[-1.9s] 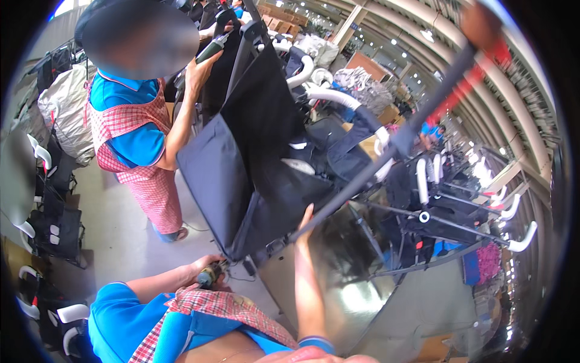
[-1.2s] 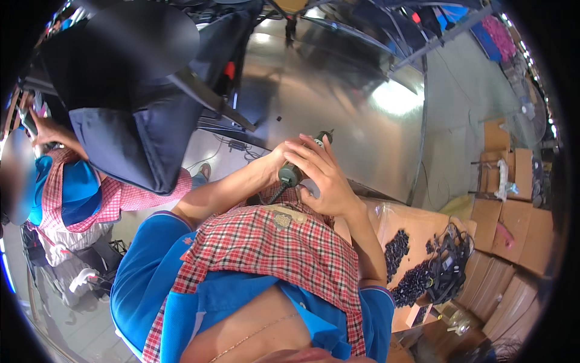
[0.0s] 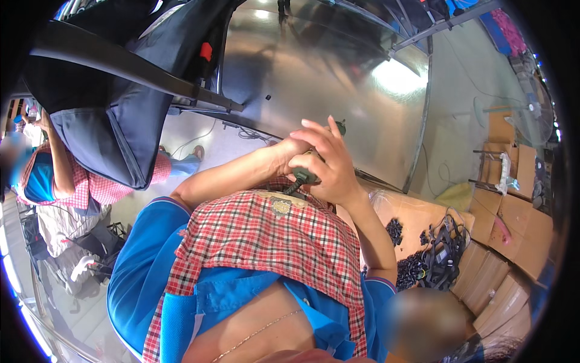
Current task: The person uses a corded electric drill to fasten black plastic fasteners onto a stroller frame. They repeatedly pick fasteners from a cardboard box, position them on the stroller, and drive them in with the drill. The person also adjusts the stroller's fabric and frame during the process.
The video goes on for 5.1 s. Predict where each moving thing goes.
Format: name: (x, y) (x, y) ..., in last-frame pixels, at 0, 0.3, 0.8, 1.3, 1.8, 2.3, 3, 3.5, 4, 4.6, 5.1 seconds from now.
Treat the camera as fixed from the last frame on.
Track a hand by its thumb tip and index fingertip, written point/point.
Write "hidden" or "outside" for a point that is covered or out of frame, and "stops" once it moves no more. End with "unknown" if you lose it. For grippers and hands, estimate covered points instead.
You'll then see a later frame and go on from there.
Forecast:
green corded electric drill: (314, 162) (310, 164) (319, 130) (331, 121) (318, 94) (302, 90) (293, 91) (277, 105) (262, 97) (246, 88) (286, 46)
black stroller with white bar: (417, 16) (417, 16) (417, 16) (417, 16) (417, 16) (417, 16) outside outside (424, 31) (412, 53) (409, 45)
left hand: (327, 130)/(345, 142) (322, 127)/(336, 137) (321, 106)/(329, 107) (327, 104)/(337, 108) (309, 83)/(317, 83) (292, 72)/(312, 82) (278, 67)/(292, 64) (265, 79)/(278, 68) (272, 43)/(272, 36) (298, 44)/(297, 56) (314, 20)/(306, 46)
right hand: (295, 174)/(299, 161) (299, 166)/(306, 145) (301, 149)/(310, 140) (330, 124)/(325, 112) (322, 109)/(317, 79) (414, 24)/(431, 18) (443, 23)/(436, 23) (375, 22)/(382, 27) (494, 111)/(510, 123) (494, 147)/(473, 123) (441, 86)/(430, 86)

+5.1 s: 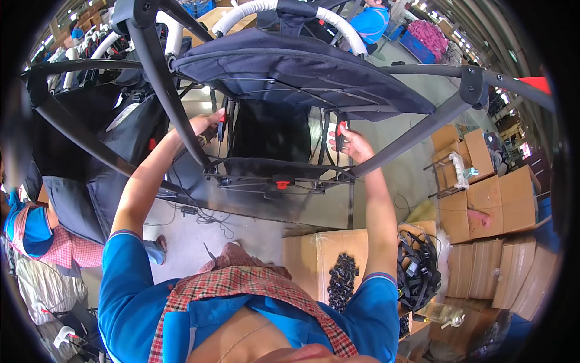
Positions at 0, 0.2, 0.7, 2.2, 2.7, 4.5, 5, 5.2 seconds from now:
green corded electric drill: (208, 133) (208, 136) hidden (310, 298) (315, 299) (315, 297) (308, 292) (270, 273)
black stroller with white bar: (285, 104) (286, 107) (293, 148) (284, 158) stops
small black plastic fastener: hidden hidden hidden hidden hidden hidden (382, 260) (368, 239)
small dark screw: hidden hidden hidden (352, 283) (351, 284) (362, 290) (380, 274) (358, 248)
left hand: (224, 108)/(224, 130) (231, 108)/(229, 126) (224, 136)/(227, 140) (319, 310)/(325, 287) (326, 314)/(332, 284) (324, 308)/(331, 282) (299, 317)/(328, 265) (259, 301)/(300, 238)
right hand: (342, 125)/(335, 129) (343, 122)/(338, 129) (351, 147)/(348, 152) (359, 283)/(361, 277) (356, 286)/(358, 281) (364, 300)/(368, 297) (391, 265)/(383, 252) (379, 243)/(363, 228)

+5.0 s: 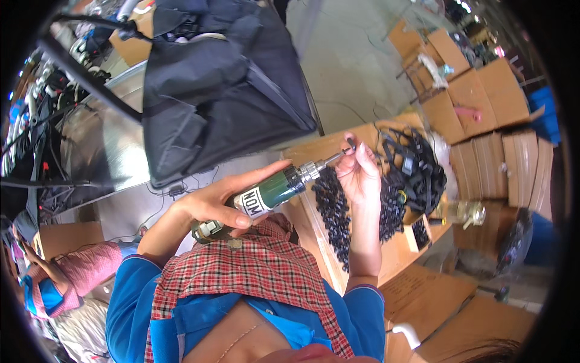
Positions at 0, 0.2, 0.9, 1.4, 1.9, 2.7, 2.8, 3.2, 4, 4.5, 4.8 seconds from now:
green corded electric drill: (261, 198) (202, 184) (83, 155) (82, 145) (81, 135) (70, 101) (74, 98) (67, 102) (119, 159) (177, 213) (165, 210)
black stroller with white bar: (217, 86) (217, 86) (211, 66) (70, 63) (29, 92) hidden hidden hidden (125, 54) (159, 77) (106, 118)
small black plastic fastener: (351, 143) (308, 111) (107, 84) (97, 70) (89, 61) (68, 21) (73, 16) (64, 21) hidden hidden hidden
small dark screw: (345, 151) (284, 114) hidden hidden hidden hidden hidden hidden hidden hidden hidden
left hand: (252, 229)/(282, 164) (191, 216)/(232, 139) (67, 192)/(96, 122) (65, 176)/(97, 112) (64, 161)/(95, 102) (58, 130)/(86, 61) (65, 126)/(87, 61) (59, 125)/(79, 59) (101, 150)/(112, 130) (166, 194)/(177, 195) (152, 191)/(165, 193)
right hand: (364, 145)/(347, 133) (323, 111)/(298, 102) (223, 52)/(234, 40) outside (85, 15)/(79, 7) outside outside outside outside (230, 51)/(232, 52) (147, 86)/(164, 78)

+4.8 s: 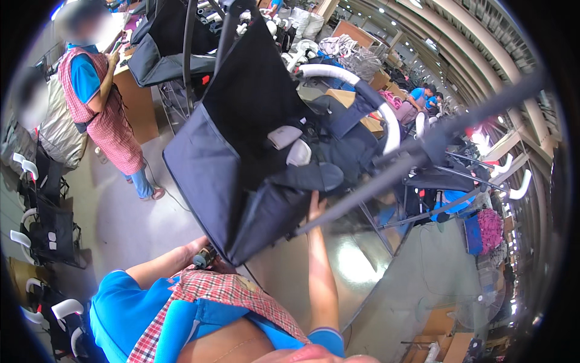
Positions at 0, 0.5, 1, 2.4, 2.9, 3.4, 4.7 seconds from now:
green corded electric drill: (206, 257) (260, 231) (310, 223) (272, 222) (299, 218) (293, 219) (291, 222)
black stroller with white bar: (276, 159) (229, 122) stops
black stroller with white bar: (440, 181) (440, 181) (440, 181) (380, 261) (359, 257) (362, 268) (370, 268)
left hand: (219, 238)/(222, 250) (276, 219)/(277, 233) (320, 208)/(320, 219) (301, 215)/(309, 211) (326, 212)/(315, 221) (321, 212)/(308, 225) (326, 216)/(311, 224)
right hand: (315, 190)/(324, 196) (336, 215)/(337, 214) (440, 222)/(437, 230) (288, 213)/(293, 216) (389, 358)/(392, 351) (370, 307)/(377, 302) (389, 303)/(377, 303)

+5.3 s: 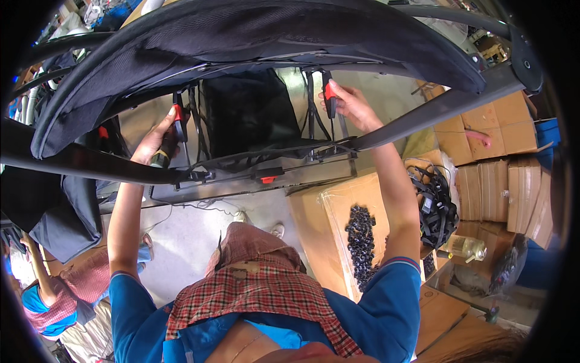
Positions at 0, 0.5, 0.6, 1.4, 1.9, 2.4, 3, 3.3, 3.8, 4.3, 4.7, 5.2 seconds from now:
green corded electric drill: (165, 150) (163, 147) (161, 145) (162, 141) hidden hidden (312, 261) (335, 270) (337, 272) (333, 272) (337, 270) (339, 271)
black stroller with white bar: (258, 82) (241, 93) (246, 95) (253, 93) (245, 133) (268, 156) stops
small dark screw: hidden hidden hidden hidden hidden hidden hidden (377, 244) (375, 249) (370, 253) (385, 255) (391, 252)
left hand: (174, 107)/(184, 126) (173, 105)/(188, 120) (172, 106)/(185, 121) (176, 103)/(184, 121) (175, 130)/(181, 140) (179, 211)/(184, 213) (326, 272)/(329, 240) (344, 289)/(351, 251) (348, 289)/(350, 253) (339, 291)/(347, 257) (342, 288)/(350, 254) (346, 290)/(356, 251)
right hand: (332, 81)/(325, 90) (331, 80)/(324, 91) (331, 80)/(324, 90) (328, 79)/(323, 88) (324, 93)/(318, 98) (408, 203)/(403, 200) (383, 233)/(380, 232) (383, 244)/(379, 241) (379, 249)/(376, 245) (375, 254)/(370, 250) (381, 257)/(384, 262) (386, 253)/(390, 256)

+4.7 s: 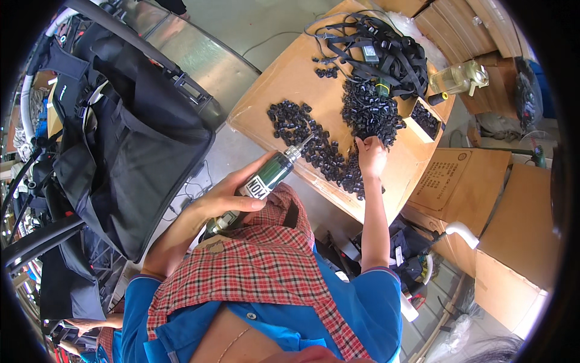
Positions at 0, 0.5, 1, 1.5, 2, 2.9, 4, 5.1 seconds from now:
green corded electric drill: (254, 189) (248, 190) (181, 215) (103, 266) (75, 278) (49, 260) (43, 263) (261, 195)
black stroller with white bar: (127, 141) (127, 141) (127, 141) (127, 141) (95, 130) (27, 238) (22, 247) (123, 169)
small black plastic fastener: hidden hidden (245, 51) (45, 186) (33, 228) hidden hidden hidden
small dark screw: (312, 136) (304, 128) (199, 85) hidden hidden hidden hidden hidden
left hand: (262, 209)/(275, 161) (258, 210)/(269, 154) (193, 259)/(184, 147) (119, 301)/(86, 214) (89, 309)/(64, 244) (59, 284)/(35, 229) (49, 282)/(32, 234) (260, 196)/(277, 151)
right hand: (359, 141)/(366, 144) (363, 133)/(371, 134) (243, 62)/(233, 44) (54, 197)/(38, 174) (67, 92)/(68, 86) unknown

